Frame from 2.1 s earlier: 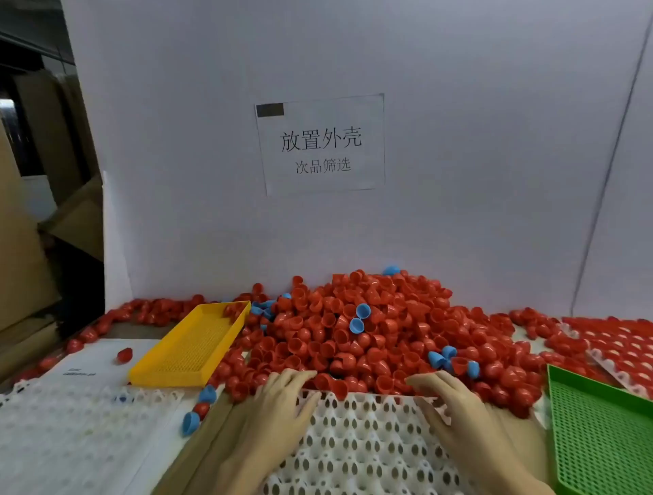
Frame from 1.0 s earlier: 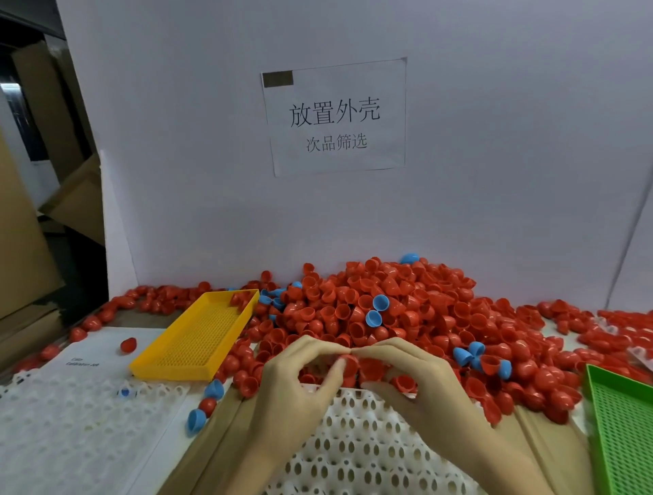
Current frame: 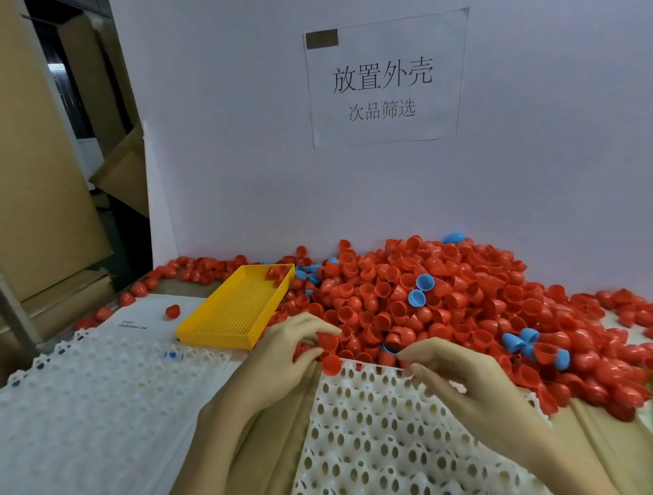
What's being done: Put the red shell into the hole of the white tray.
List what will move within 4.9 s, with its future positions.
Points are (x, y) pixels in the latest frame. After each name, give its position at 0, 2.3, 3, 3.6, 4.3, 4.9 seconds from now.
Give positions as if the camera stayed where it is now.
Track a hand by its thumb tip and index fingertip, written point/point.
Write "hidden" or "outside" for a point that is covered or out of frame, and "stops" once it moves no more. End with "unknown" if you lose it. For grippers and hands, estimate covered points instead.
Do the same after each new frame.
red plastic shell: (328, 342) (337, 357) hidden hidden hidden hidden
red plastic shell: hidden hidden hidden (378, 334) (420, 357) (364, 345)
red plastic shell: hidden hidden (453, 366) (459, 366) (453, 364) (391, 356)
left hand: (321, 350)/(342, 332) (338, 368)/(338, 355) (348, 334)/(352, 325) (369, 332)/(382, 325) (422, 358)/(434, 344) (372, 358)/(367, 335)
right hand: (416, 369)/(401, 358) (395, 355)/(342, 358) (488, 365)/(462, 362) (474, 366)/(457, 359) (441, 373)/(436, 348) (389, 353)/(385, 313)

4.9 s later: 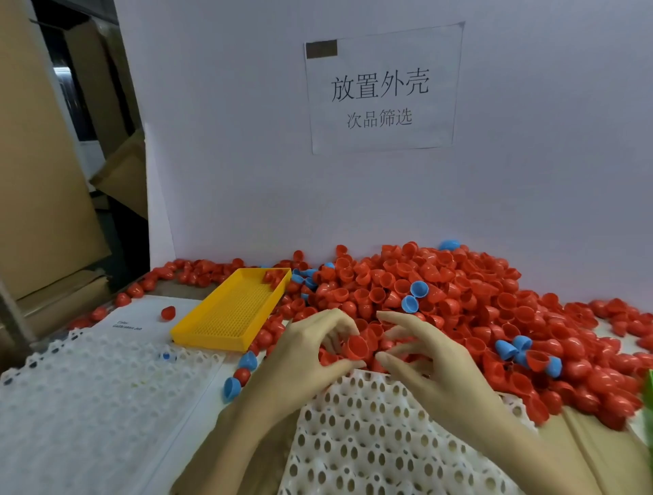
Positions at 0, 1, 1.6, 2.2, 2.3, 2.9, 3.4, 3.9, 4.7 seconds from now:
red plastic shell: (356, 348) (323, 379) stops
red plastic shell: (383, 359) (344, 383) stops
red plastic shell: hidden hidden hidden hidden hidden (310, 354) (393, 336) (401, 355) hidden
red plastic shell: hidden hidden hidden hidden hidden (447, 339) (446, 335) (420, 349) (395, 361)
left hand: (363, 362)/(360, 338) (325, 362)/(324, 360) (327, 359)/(326, 358) (310, 357)/(321, 342) (309, 357)/(317, 344) (305, 348)/(313, 342) (398, 366)/(399, 330) (392, 365)/(397, 340) (341, 326)/(343, 332)
right hand: (380, 357)/(377, 317) (354, 368)/(347, 371) (357, 364)/(354, 359) (451, 374)/(443, 367) (453, 372)/(442, 355) (433, 349)/(435, 333) (430, 340)/(433, 326) (411, 363)/(412, 326) (375, 365)/(371, 357)

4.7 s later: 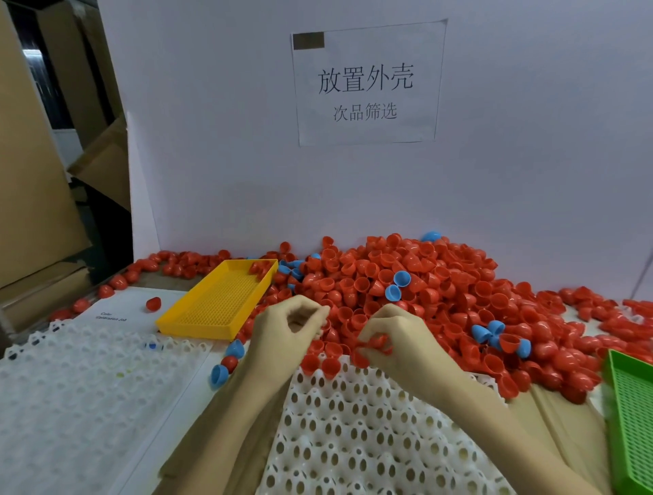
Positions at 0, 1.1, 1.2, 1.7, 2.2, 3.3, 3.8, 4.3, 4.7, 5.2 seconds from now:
red plastic shell: hidden (328, 357) (334, 356) (362, 353) (362, 353) (362, 353) (362, 353) (362, 353) (362, 353) hidden
red plastic shell: (377, 342) (347, 373) (356, 370) stops
red plastic shell: hidden hidden hidden hidden (431, 334) (405, 338) (385, 350) (378, 371) (380, 374) (384, 373)
left hand: (327, 312)/(329, 318) (352, 356)/(352, 356) (352, 362)/(350, 361) (328, 333)/(319, 335) (324, 334)/(311, 330) (378, 341)/(384, 335) (340, 324)/(340, 331) (347, 334)/(346, 337) (354, 344)/(352, 348) (402, 396)/(395, 381)
right hand: (360, 348)/(356, 341) (353, 364)/(344, 351) (361, 353)/(351, 341) (391, 348)/(390, 334) (432, 332)/(418, 321) (398, 364)/(391, 326) (384, 360)/(366, 336) (375, 379)/(363, 364) (381, 375)/(365, 364) (472, 336)/(457, 333)

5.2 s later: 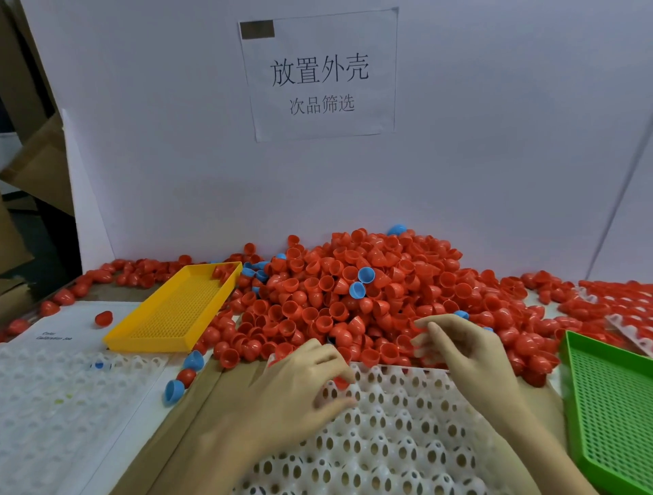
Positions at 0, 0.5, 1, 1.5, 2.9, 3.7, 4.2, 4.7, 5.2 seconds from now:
red plastic shell: hidden hidden (403, 349) (361, 351) (315, 330) (343, 345) hidden hidden hidden
red plastic shell: hidden hidden hidden hidden (399, 337) (365, 353) (369, 372) (361, 370) (359, 374)
left hand: (363, 398)/(358, 382) (384, 442)/(385, 402) (385, 439)/(385, 403) (384, 381)/(372, 319) (321, 331)/(319, 321) (345, 355)/(340, 338) (327, 359)/(342, 356) (337, 377)/(358, 364) (341, 386)/(353, 369)
right hand: (434, 329)/(419, 327) (404, 358)/(385, 353) (410, 350)/(404, 354) (393, 349)/(386, 359) (400, 353)/(394, 325) (378, 366)/(369, 353) (373, 389)/(368, 385) (357, 388)/(361, 383) (362, 380)/(353, 372)

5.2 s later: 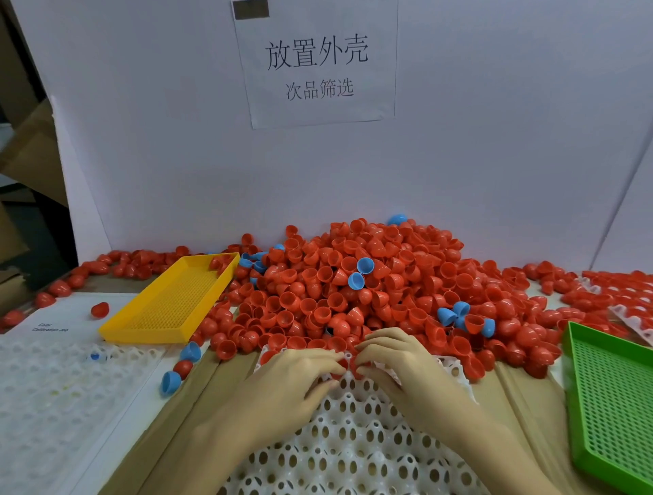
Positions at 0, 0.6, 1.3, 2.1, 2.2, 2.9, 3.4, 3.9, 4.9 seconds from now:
red plastic shell: hidden hidden (423, 342) (376, 344) (370, 350) (352, 360) (369, 365) (382, 369) (386, 372)
left hand: (338, 377)/(351, 361) (340, 374)/(351, 356) (341, 370)/(354, 357) (386, 385)/(377, 325) (380, 375)/(375, 336) (336, 322)/(350, 314) (300, 303)/(319, 312) (311, 312)/(330, 330) (314, 316)/(332, 338)
right hand: (360, 372)/(351, 364) (358, 367)/(345, 358) (417, 345)/(397, 330) (393, 340)/(386, 323) (390, 342)/(380, 327) (360, 377)/(351, 359) (390, 364)/(394, 359) (376, 374)/(372, 373) (421, 355)/(408, 336)

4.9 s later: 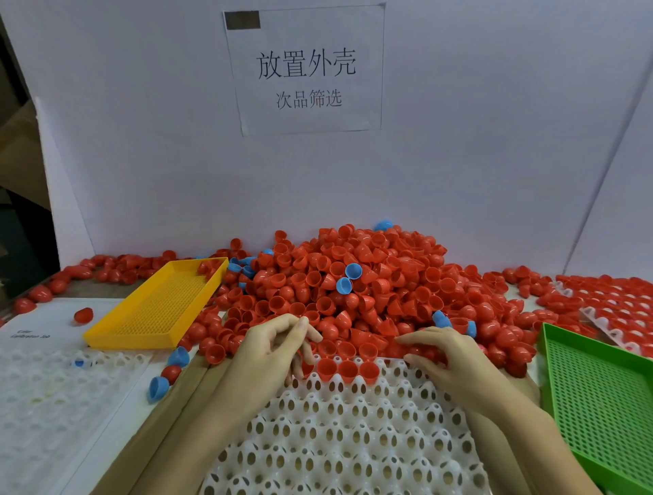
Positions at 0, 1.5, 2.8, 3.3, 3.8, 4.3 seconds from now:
red plastic shell: (426, 352) (359, 341) (403, 374) (397, 376) stops
left hand: (304, 320)/(321, 341) (366, 372)/(367, 325) (260, 333)/(256, 329) (265, 350)/(257, 338) (268, 350)/(259, 337) (264, 336)/(253, 330)
right hand: (406, 357)/(394, 338) (356, 370)/(348, 357) (410, 368)/(397, 364) (393, 361)/(386, 359) (386, 376)/(386, 360) (426, 342)/(399, 320)

